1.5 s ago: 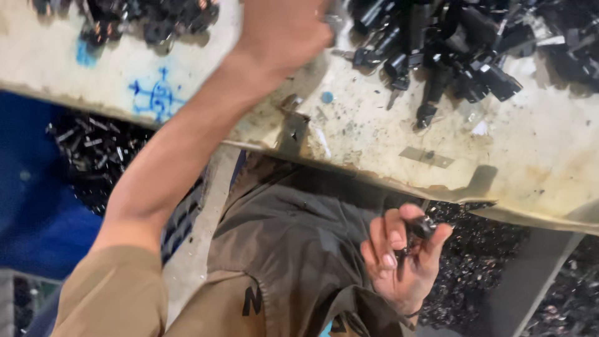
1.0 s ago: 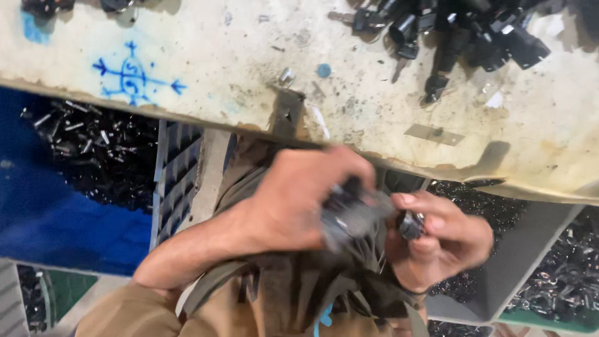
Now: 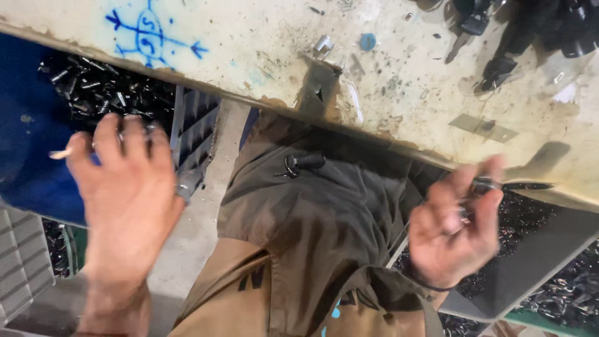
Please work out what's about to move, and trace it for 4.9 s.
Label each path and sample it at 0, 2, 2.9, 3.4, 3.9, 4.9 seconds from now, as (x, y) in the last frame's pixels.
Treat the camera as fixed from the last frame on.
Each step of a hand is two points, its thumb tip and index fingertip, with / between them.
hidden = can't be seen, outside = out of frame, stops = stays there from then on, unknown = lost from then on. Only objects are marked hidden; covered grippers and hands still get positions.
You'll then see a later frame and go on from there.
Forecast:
round black switch insert: (483, 184) (467, 211) hidden hidden hidden hidden
right hand: (495, 201)/(491, 171) (475, 215)/(471, 194) (399, 210)/(421, 209) (461, 169)/(494, 132) (471, 224)/(471, 186) (390, 227)/(399, 206)

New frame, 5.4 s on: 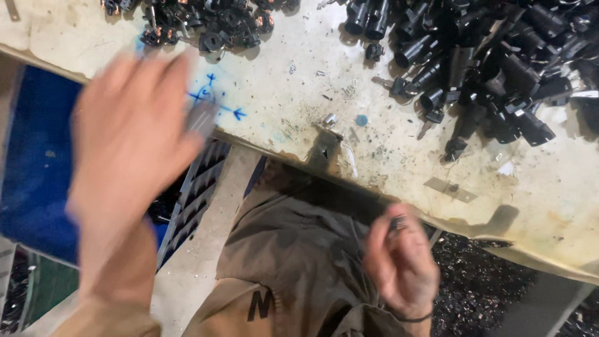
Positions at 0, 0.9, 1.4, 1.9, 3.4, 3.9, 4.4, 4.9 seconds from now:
round black switch insert: (398, 224) (435, 268) hidden hidden hidden hidden hidden hidden
black ignition lock barrel: hidden hidden hidden hidden (436, 160) (394, 266) (386, 263) hidden
handful of black and copper switch inserts: hidden hidden hidden hidden outside (476, 295) (434, 283) (433, 270)
left hand: (205, 114)/(196, 58) (377, 256)/(394, 189) (353, 293)/(424, 225) (276, 203)/(284, 135) (500, 204)/(480, 167) (407, 279)/(430, 254) (402, 281)/(416, 249) (364, 301)/(425, 231)
right hand: (426, 231)/(404, 214) (458, 276)/(453, 267) (367, 278)/(378, 255) (456, 261)/(462, 265) outside (490, 307)/(495, 292) (427, 273)/(424, 262) (376, 277)/(394, 271)

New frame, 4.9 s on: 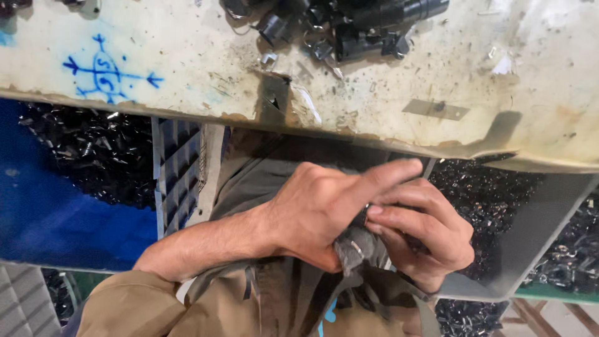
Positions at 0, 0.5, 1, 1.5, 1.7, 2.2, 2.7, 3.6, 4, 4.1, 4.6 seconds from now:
handful of black and copper switch inserts: (423, 200) (418, 185) (398, 203) hidden hidden hidden (398, 177) (394, 207) (399, 195) (400, 192) (405, 179)
black ignition lock barrel: hidden hidden outside (340, 176) (330, 177) hidden hidden hidden hidden hidden hidden
round black switch insert: hidden hidden (413, 172) (417, 180) (405, 193) hidden hidden hidden hidden hidden hidden
black ignition lock barrel: hidden hidden hidden (287, 31) (287, 31) (287, 31) (287, 31) (330, 187) hidden hidden hidden
round black switch insert: hidden hidden hidden hidden hidden hidden (416, 156) (402, 178) hidden hidden hidden
left hand: (353, 249)/(404, 163) (181, 192)/(158, 117) (312, 10)/outside (347, 193)/(340, 163) (353, 204)/(347, 160) (337, 245)/(391, 155) (150, 185)/(122, 125) (353, 208)/(344, 168) (348, 251)/(391, 157) (338, 250)/(392, 156) (188, 159)/(165, 95)
right hand: (361, 223)/(378, 213) (440, 181)/(421, 143) (433, 178)/(421, 158) (433, 196)/(423, 170) (421, 206)/(422, 180) (357, 223)/(362, 206) (425, 178)/(403, 131) (432, 176)/(411, 156) (353, 225)/(371, 207) (353, 233)/(361, 207) (426, 164)/(412, 142)

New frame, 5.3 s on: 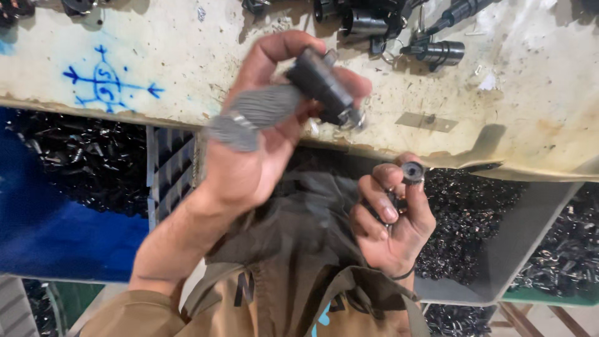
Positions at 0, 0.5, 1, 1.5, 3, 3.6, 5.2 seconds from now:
handful of black and copper switch inserts: (397, 204) (404, 199) (412, 195) (419, 190) hidden hidden hidden
black ignition lock barrel: (320, 84) (360, 219) hidden hidden hidden hidden hidden
round black switch insert: (412, 172) (375, 213) hidden hidden hidden hidden hidden
left hand: (335, 128)/(328, 78) (364, 239)/(387, 153) (341, 253)/(400, 159) (179, 208)/(167, 135) (319, 251)/(399, 170) (279, 29)/outside (127, 164)/(97, 107)
right hand: (422, 189)/(416, 170) (384, 220)/(400, 217) (362, 227)/(378, 214) (460, 181)/(446, 162) (353, 235)/(358, 216) (430, 209)/(401, 192) (436, 181)/(411, 161)

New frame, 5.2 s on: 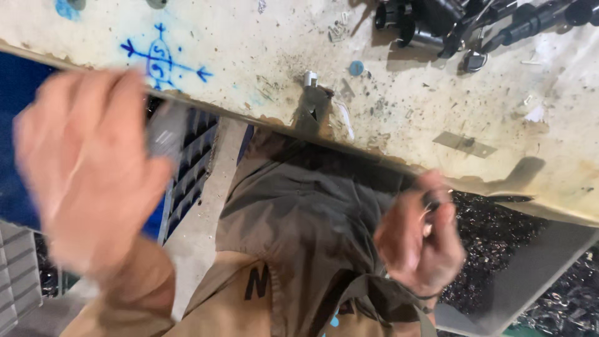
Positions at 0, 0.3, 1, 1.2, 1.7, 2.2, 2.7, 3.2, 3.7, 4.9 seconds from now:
black ignition lock barrel: hidden hidden (339, 191) (361, 220) (374, 235) hidden hidden hidden hidden hidden
round black switch insert: (432, 201) (437, 252) (438, 235) (431, 236) (414, 224) hidden hidden hidden hidden hidden
round black switch insert: hidden hidden hidden hidden hidden hidden (459, 186) (431, 240) (446, 210) (392, 199)
left hand: (166, 144)/(149, 85) (268, 5)/(270, 11) (376, 210)/(382, 132) (378, 252)/(392, 180) (371, 266)/(398, 208) (347, 282)/(433, 204) (154, 188)/(139, 109) unknown
right hand: (468, 208)/(445, 184) (462, 251)/(428, 222) (467, 235)/(446, 229) (463, 243)/(448, 228) (435, 237)/(443, 226) (390, 261)/(403, 248) (435, 203)/(418, 193) (445, 251)/(443, 220) (460, 210)/(449, 196) (414, 198)/(394, 177)

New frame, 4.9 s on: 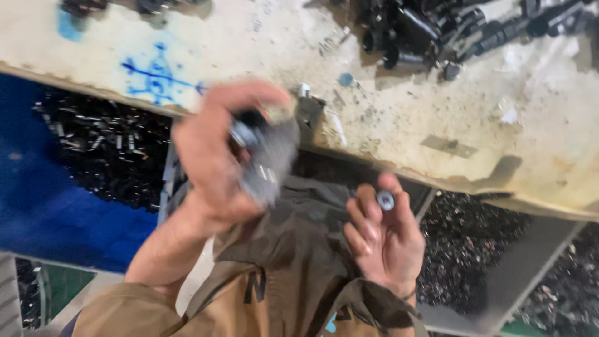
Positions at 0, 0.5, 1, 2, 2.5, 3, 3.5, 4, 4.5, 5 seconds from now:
round black switch insert: (385, 200) (408, 235) (380, 244) hidden hidden hidden hidden hidden hidden hidden
black ignition lock barrel: (247, 129) (360, 222) (369, 252) hidden hidden hidden hidden hidden hidden hidden
handful of black and copper switch inserts: hidden hidden hidden hidden hidden (507, 277) (432, 246) (436, 237) hidden hidden
round black switch insert: hidden hidden hidden hidden hidden hidden (437, 235) (409, 223) hidden hidden
left hand: (286, 119)/(271, 98) (374, 260)/(396, 176) (350, 284)/(419, 180) (402, 79)/outside (418, 49)/(462, 45) unknown
right hand: (405, 198)/(385, 179) (414, 246)/(433, 223) (369, 236)/(395, 237) (408, 214)/(414, 217) (422, 224)/(425, 211) (537, 289)/(540, 277) (462, 243)/(454, 229) (427, 233)/(424, 224) (365, 240)/(377, 229) (434, 204)/(430, 188)

